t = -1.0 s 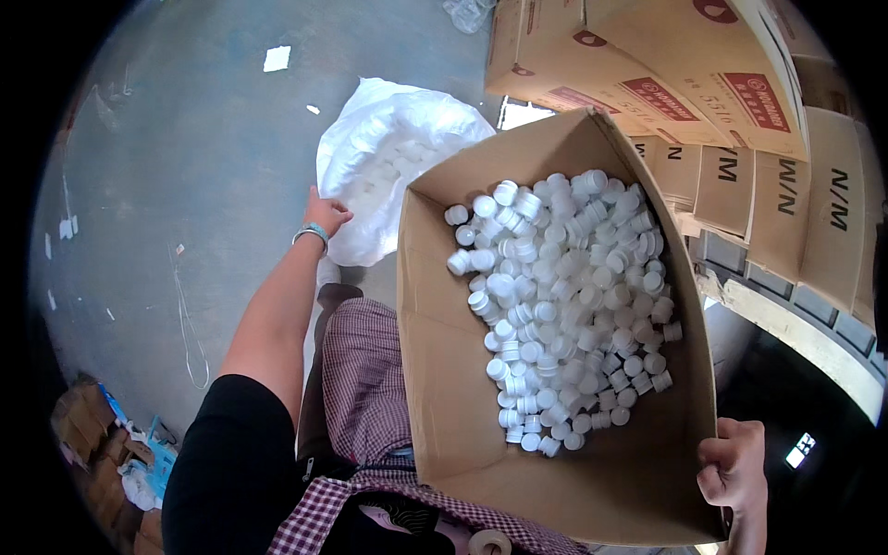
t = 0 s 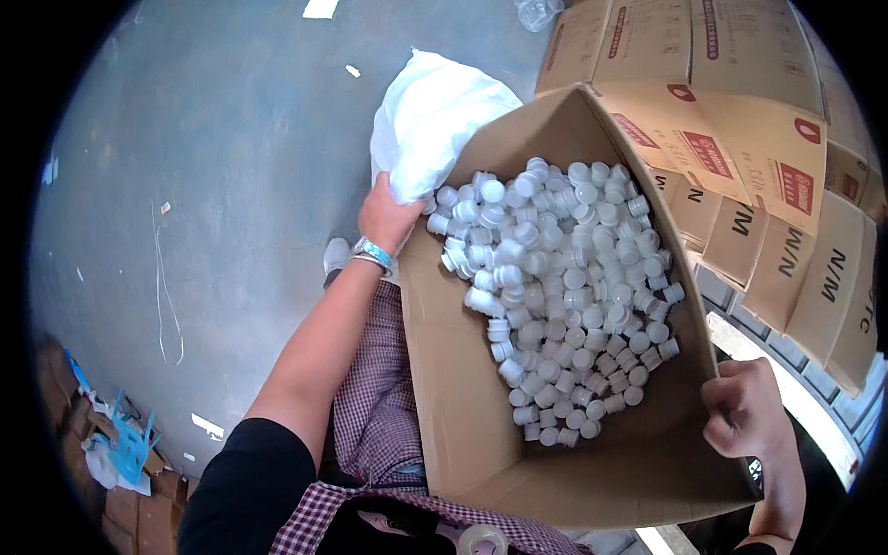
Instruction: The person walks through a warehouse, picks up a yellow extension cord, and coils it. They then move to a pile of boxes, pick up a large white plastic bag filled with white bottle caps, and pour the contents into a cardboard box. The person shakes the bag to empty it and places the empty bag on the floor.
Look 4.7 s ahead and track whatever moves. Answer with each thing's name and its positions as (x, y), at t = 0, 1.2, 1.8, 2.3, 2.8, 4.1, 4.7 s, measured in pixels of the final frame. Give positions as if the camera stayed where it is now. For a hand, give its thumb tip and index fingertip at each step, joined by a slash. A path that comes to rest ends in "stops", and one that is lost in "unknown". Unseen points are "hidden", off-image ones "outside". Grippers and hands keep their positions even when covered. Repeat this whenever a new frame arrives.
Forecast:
open cardboard box of white bottle caps: (562, 319) (569, 311) (516, 314) (486, 336) (482, 348) (471, 336) (474, 307)
large white plastic bag: (427, 118) (416, 138) (384, 163) (376, 165) (376, 167) (369, 171) (404, 188)
left hand: (422, 201)/(393, 178) (374, 234)/(341, 195) (380, 254)/(357, 244) (383, 262)/(353, 245) (385, 268)/(356, 251) (391, 290)/(357, 261) (454, 298)/(448, 288)
right hand: (721, 418)/(731, 410) (698, 376)/(705, 371) (612, 505)/(622, 495) (592, 500)/(606, 490) (579, 495)/(601, 490) (579, 487)/(602, 487) (561, 507)/(579, 509)

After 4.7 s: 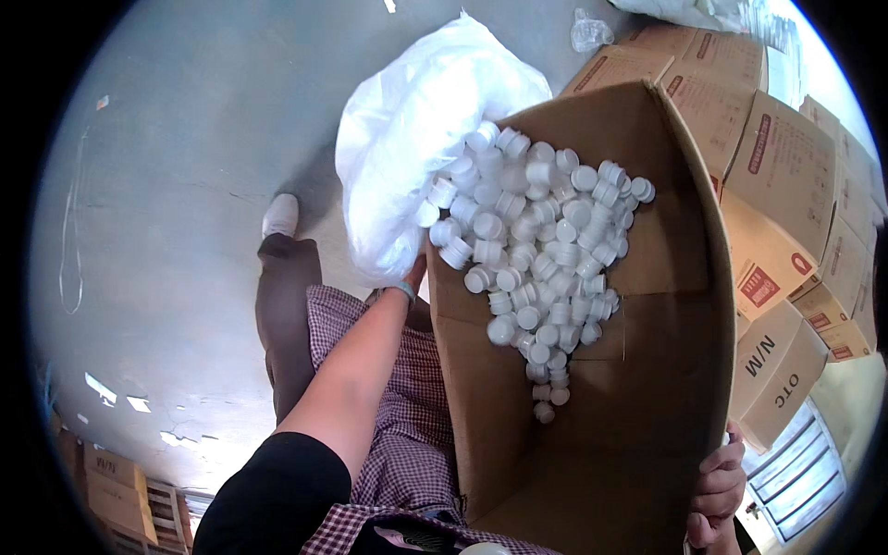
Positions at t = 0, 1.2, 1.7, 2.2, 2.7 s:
open cardboard box of white bottle caps: (580, 333) (537, 308) (548, 321) (579, 350) (620, 389)
large white plastic bag: (423, 132) (351, 130) (379, 133) (339, 132) (365, 112)
left hand: (433, 271)/(427, 258) (268, 216)/(256, 220) (373, 85)/(373, 60) (325, 236)/(301, 208) (386, 244)/(345, 203)
right hand: (689, 513)/(695, 511) (604, 497)/(621, 497) (600, 507)/(617, 510) (593, 489)/(614, 489) (673, 497)/(679, 467)

